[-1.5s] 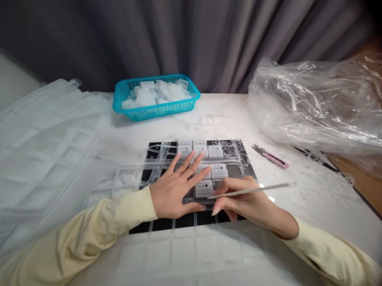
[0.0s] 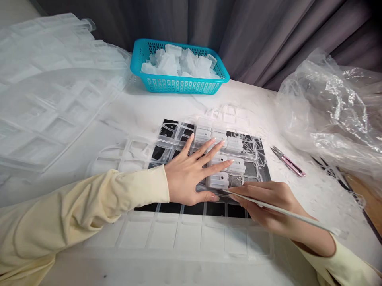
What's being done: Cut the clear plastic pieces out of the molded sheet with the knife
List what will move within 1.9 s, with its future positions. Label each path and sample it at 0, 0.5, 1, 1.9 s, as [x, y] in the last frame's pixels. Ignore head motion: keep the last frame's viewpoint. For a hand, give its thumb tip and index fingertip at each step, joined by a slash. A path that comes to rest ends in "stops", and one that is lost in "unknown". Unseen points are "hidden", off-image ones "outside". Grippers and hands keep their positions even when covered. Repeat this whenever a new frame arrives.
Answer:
white craft knife: [279, 211] [286, 210] [283, 208] [300, 171]
right hand: [241, 196]/[230, 200] [248, 195]/[237, 202] [247, 194]/[237, 201] [257, 177]/[255, 185]

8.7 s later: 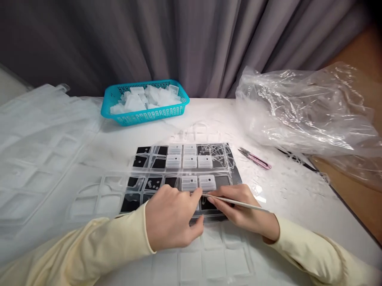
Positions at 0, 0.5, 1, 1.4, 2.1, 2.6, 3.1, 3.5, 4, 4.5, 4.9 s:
white craft knife: [238, 203] [238, 203] [240, 204] [239, 204] [210, 239] [214, 231] [201, 212] [222, 200] [208, 127] [188, 85] [246, 170]
small clear plastic piece: [189, 207] [180, 207] [170, 207] [173, 198] [186, 208] [184, 205] [185, 200] [190, 194] [178, 133] [130, 80] hidden
left hand: [199, 210]/[197, 200] [196, 211]/[190, 202] [179, 213]/[172, 203] [183, 203]/[177, 190] [182, 233]/[183, 189] [184, 233]/[184, 192] [183, 232]/[187, 194] [182, 237]/[185, 194] [180, 241]/[184, 195] [161, 223]/[178, 201] [166, 198]/[181, 191]
right hand: [214, 200]/[209, 205] [214, 199]/[216, 210] [213, 200]/[215, 210] [214, 202]/[212, 209] [195, 228]/[196, 234] [200, 221]/[205, 229] [192, 210]/[195, 214] [203, 189]/[212, 199] [179, 129]/[197, 131] [162, 70]/[163, 95] [216, 175]/[224, 183]

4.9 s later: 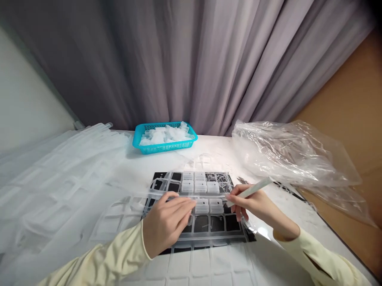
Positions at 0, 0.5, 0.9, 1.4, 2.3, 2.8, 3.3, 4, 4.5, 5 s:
white craft knife: [248, 191] [250, 196] [250, 199] [249, 201] [251, 201] [275, 217] [236, 222] [240, 210] [233, 222] [239, 215]
small clear plastic piece: [216, 207] [216, 207] [216, 207] [213, 204] [207, 198] [210, 198] [216, 197] [220, 195] stops
left hand: [189, 210]/[200, 205] [219, 209]/[229, 199] [222, 207]/[228, 203] [221, 203]/[227, 204] [216, 187]/[217, 188] [221, 192]/[224, 192] [214, 196]/[227, 187] [217, 210]/[225, 178] [215, 204]/[222, 173] [209, 208]/[223, 176]
right hand: [226, 195]/[232, 203] [229, 196]/[240, 205] [230, 198]/[240, 207] [234, 204]/[244, 211] [234, 204]/[245, 211] [238, 200]/[239, 211] [226, 208]/[228, 218] [230, 195]/[230, 198] [223, 207]/[225, 218] [230, 199]/[226, 208]

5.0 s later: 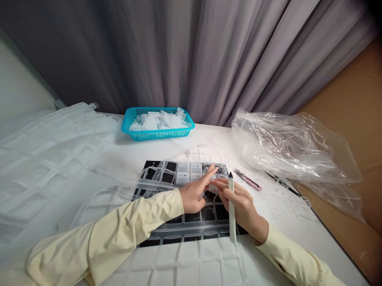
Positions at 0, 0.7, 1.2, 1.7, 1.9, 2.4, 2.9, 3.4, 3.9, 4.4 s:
white craft knife: [232, 209] [241, 204] [265, 189] [253, 209] [264, 202] [245, 189] [229, 195] [231, 200] [234, 207] [234, 206]
small clear plastic piece: [213, 188] [216, 187] [240, 177] [218, 185] [184, 137] [153, 121] hidden hidden hidden hidden
left hand: [201, 200]/[218, 168] [202, 202]/[218, 171] [201, 202]/[219, 172] [224, 194]/[226, 173] [186, 141]/[190, 130] [162, 128]/[167, 120] [195, 208]/[204, 202] [198, 206]/[194, 203] [202, 211]/[196, 213] [200, 203]/[194, 204]
right hand: [223, 193]/[218, 201] [227, 187]/[228, 202] [243, 175]/[255, 186] [228, 187]/[240, 198] [238, 178]/[233, 183] [227, 178]/[220, 193] [210, 190]/[225, 199] [211, 196]/[223, 208] [215, 203]/[230, 212] [216, 203]/[231, 209]

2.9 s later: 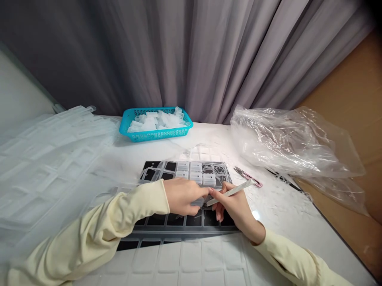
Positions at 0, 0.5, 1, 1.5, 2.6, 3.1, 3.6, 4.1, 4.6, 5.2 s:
white craft knife: [228, 193] [230, 198] [234, 205] [233, 204] [229, 189] [230, 179] [229, 178] [225, 183] [226, 183] [231, 182]
left hand: [195, 207]/[204, 201] [198, 205]/[194, 202] [202, 210]/[196, 212] [200, 202]/[194, 203] [200, 202]/[192, 201] [201, 186]/[192, 191] [204, 187]/[201, 190] [206, 191]/[203, 192] [201, 189]/[198, 193] [201, 187]/[197, 193]
right hand: [209, 189]/[225, 197] [211, 194]/[223, 207] [214, 201]/[230, 210] [215, 202]/[230, 208] [209, 194]/[217, 195] [213, 181]/[220, 183] [212, 180]/[219, 184] [213, 187]/[222, 189] [214, 187]/[222, 188] [212, 185]/[220, 189]

